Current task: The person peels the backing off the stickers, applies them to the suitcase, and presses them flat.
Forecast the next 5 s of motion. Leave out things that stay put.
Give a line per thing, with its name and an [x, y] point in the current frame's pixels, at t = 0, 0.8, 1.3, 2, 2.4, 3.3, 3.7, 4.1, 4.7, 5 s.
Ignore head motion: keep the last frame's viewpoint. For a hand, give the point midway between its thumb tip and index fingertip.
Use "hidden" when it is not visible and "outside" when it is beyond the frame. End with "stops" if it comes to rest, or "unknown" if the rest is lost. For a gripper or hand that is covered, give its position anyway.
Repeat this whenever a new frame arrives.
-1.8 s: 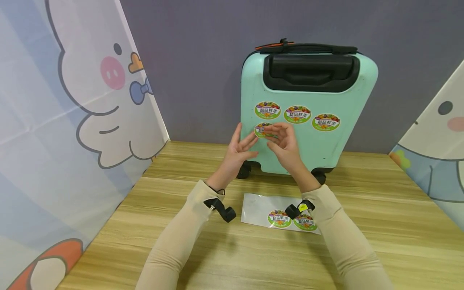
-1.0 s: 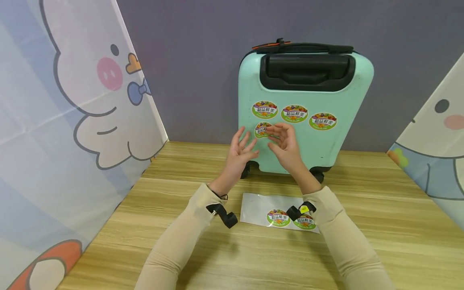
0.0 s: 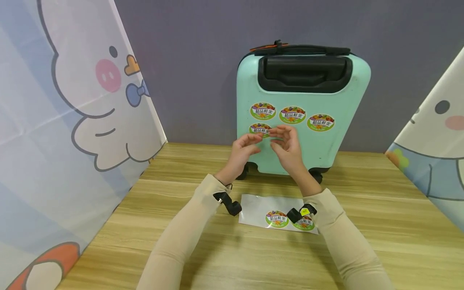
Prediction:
left hand: [261, 144] [257, 129] [251, 129] [245, 145] [251, 159] [265, 197] [267, 205] [267, 212] stops
right hand: [275, 134] [276, 134] [280, 139] [286, 151] [282, 162] [279, 195] [278, 204] [279, 210] [277, 215] [277, 217]

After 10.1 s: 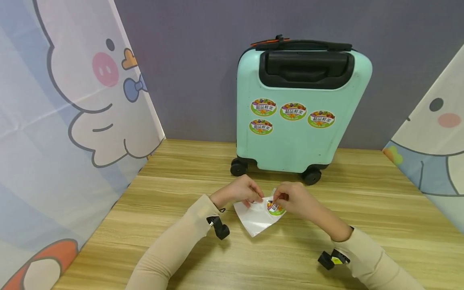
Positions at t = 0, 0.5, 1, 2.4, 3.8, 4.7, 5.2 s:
oval fruit sticker: [276, 207] [277, 206] [277, 206] [277, 207] [279, 200] [280, 193] [280, 191]
left hand: [263, 204] [263, 203] [262, 203] [264, 203] [256, 201] stops
right hand: [277, 205] [278, 204] [279, 203] [277, 209] [283, 200] [288, 190] [288, 188]

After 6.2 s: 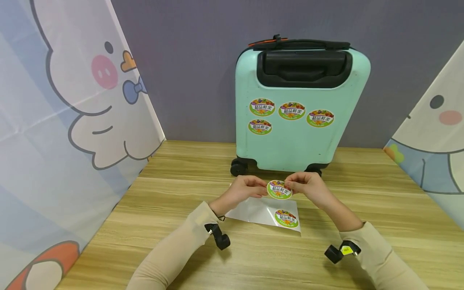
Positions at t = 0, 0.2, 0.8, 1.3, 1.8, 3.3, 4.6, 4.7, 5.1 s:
oval fruit sticker: [279, 189] [279, 189] [278, 187] [278, 183] [279, 174] [283, 149] [288, 135] stops
left hand: [267, 191] [267, 190] [268, 188] [268, 183] [268, 173] [273, 156] [279, 149] stops
right hand: [288, 187] [288, 187] [288, 184] [290, 178] [291, 170] [299, 151] [304, 138] stops

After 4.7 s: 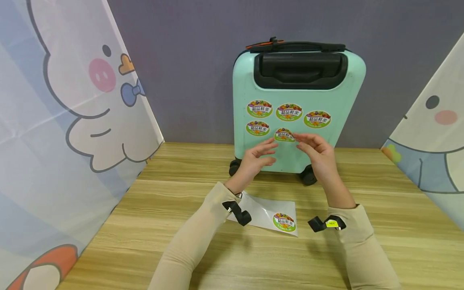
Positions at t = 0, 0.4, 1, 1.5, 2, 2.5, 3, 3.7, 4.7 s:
left hand: [278, 151] [279, 152] [278, 151] [273, 145] [273, 142] [267, 140] [270, 149] [276, 163] [261, 158]
right hand: [300, 139] [299, 139] [295, 144] [301, 140] [298, 136] [282, 130] [288, 141] [298, 147] [302, 145]

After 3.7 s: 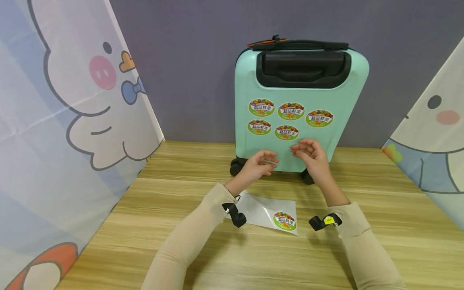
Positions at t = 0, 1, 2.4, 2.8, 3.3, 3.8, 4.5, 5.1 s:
oval fruit sticker: [285, 222] [285, 222] [285, 222] [285, 222] [283, 220] [282, 218] [280, 208] [280, 207]
left hand: [277, 162] [263, 157] [271, 199] [273, 206] [271, 210] [269, 208] [266, 202] [268, 197]
right hand: [300, 146] [304, 145] [289, 188] [288, 200] [286, 208] [284, 211] [279, 212] [278, 209]

